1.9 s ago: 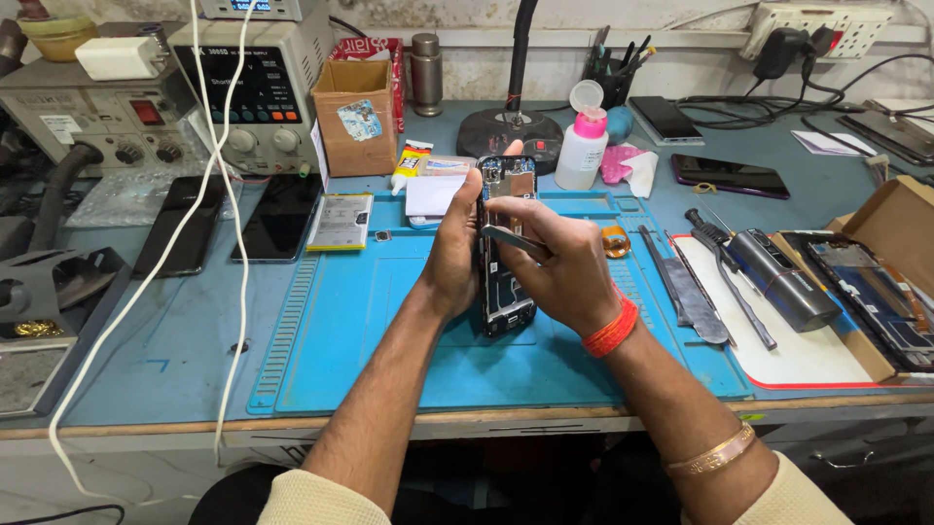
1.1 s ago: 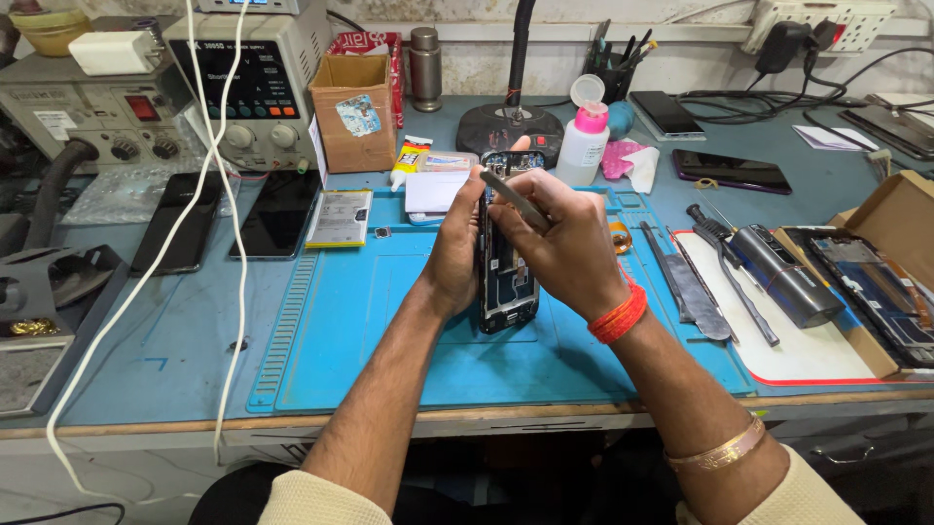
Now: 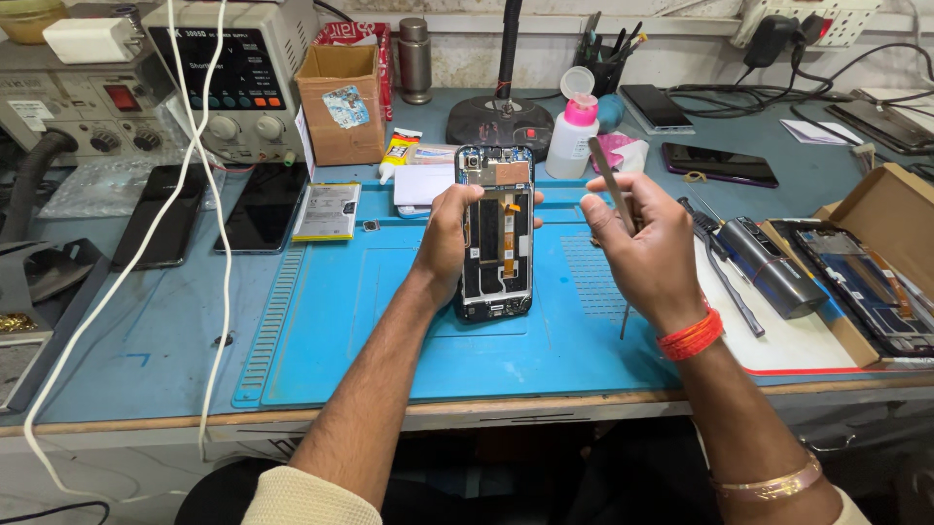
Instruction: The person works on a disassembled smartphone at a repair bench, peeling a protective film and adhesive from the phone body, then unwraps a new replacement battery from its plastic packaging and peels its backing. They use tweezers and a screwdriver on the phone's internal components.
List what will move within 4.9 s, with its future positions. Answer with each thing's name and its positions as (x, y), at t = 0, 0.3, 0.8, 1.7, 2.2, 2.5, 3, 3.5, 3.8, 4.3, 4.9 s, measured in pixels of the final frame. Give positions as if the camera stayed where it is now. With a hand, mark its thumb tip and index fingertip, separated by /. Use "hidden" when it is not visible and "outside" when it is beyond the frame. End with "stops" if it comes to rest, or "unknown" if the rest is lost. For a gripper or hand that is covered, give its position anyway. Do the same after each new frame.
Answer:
disassembled smartphone body: (495, 233) (506, 243) (493, 291) (467, 332) (469, 333) (466, 330) stops
metal tweezers: (611, 187) (584, 226) (589, 284) (589, 284) (589, 284) (589, 284) (589, 284) hidden hidden hidden hidden
black precision screwdriver: (703, 230) (703, 230) (703, 230) (712, 134) (563, 186) (549, 202) (549, 212) (542, 216) (543, 217) (536, 216) (533, 220)
left hand: (477, 185)/(533, 186) (494, 184)/(497, 178) (513, 233)/(533, 213) (491, 306)/(519, 259) (493, 296)/(514, 265) (490, 280)/(499, 262) (493, 277)/(509, 267) (491, 279)/(515, 273) (493, 279)/(517, 272) (489, 277)/(515, 268) (502, 275)/(519, 259)
right hand: (587, 200)/(590, 190) (576, 234)/(580, 215) (593, 259)/(603, 235) (734, 96)/(726, 77) (559, 202)/(579, 122) (538, 209)/(578, 142) (540, 205)/(578, 146) (534, 214)/(567, 147) (535, 213)/(565, 147) (532, 220)/(559, 147) (519, 224)/(548, 154)

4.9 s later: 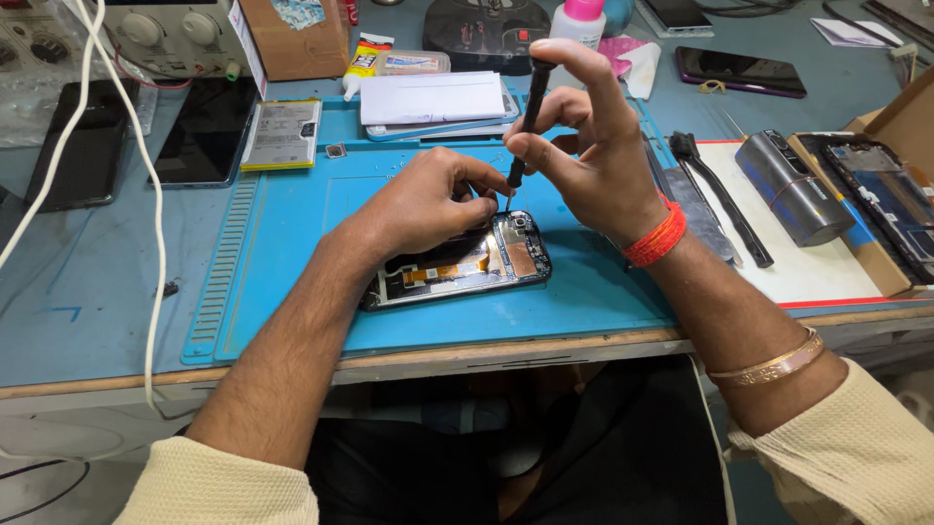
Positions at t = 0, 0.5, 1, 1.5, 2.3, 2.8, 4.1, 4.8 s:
disassembled smartphone body: (455, 262) (462, 272) (463, 272) (462, 272) (462, 285) stops
black precision screwdriver: (527, 128) (514, 130) (521, 129) (520, 128) (523, 151) stops
left hand: (491, 207)/(510, 188) (485, 218)/(514, 191) (490, 218)/(511, 189) (487, 219)/(515, 190) (490, 234)/(510, 204) (495, 224)/(512, 208) stops
right hand: (510, 146)/(544, 55) (504, 147)/(525, 63) (501, 160)/(539, 55) (510, 156)/(541, 53) (514, 166)/(535, 69) (515, 162)/(538, 70) (513, 165)/(536, 69) (523, 159)/(535, 66)

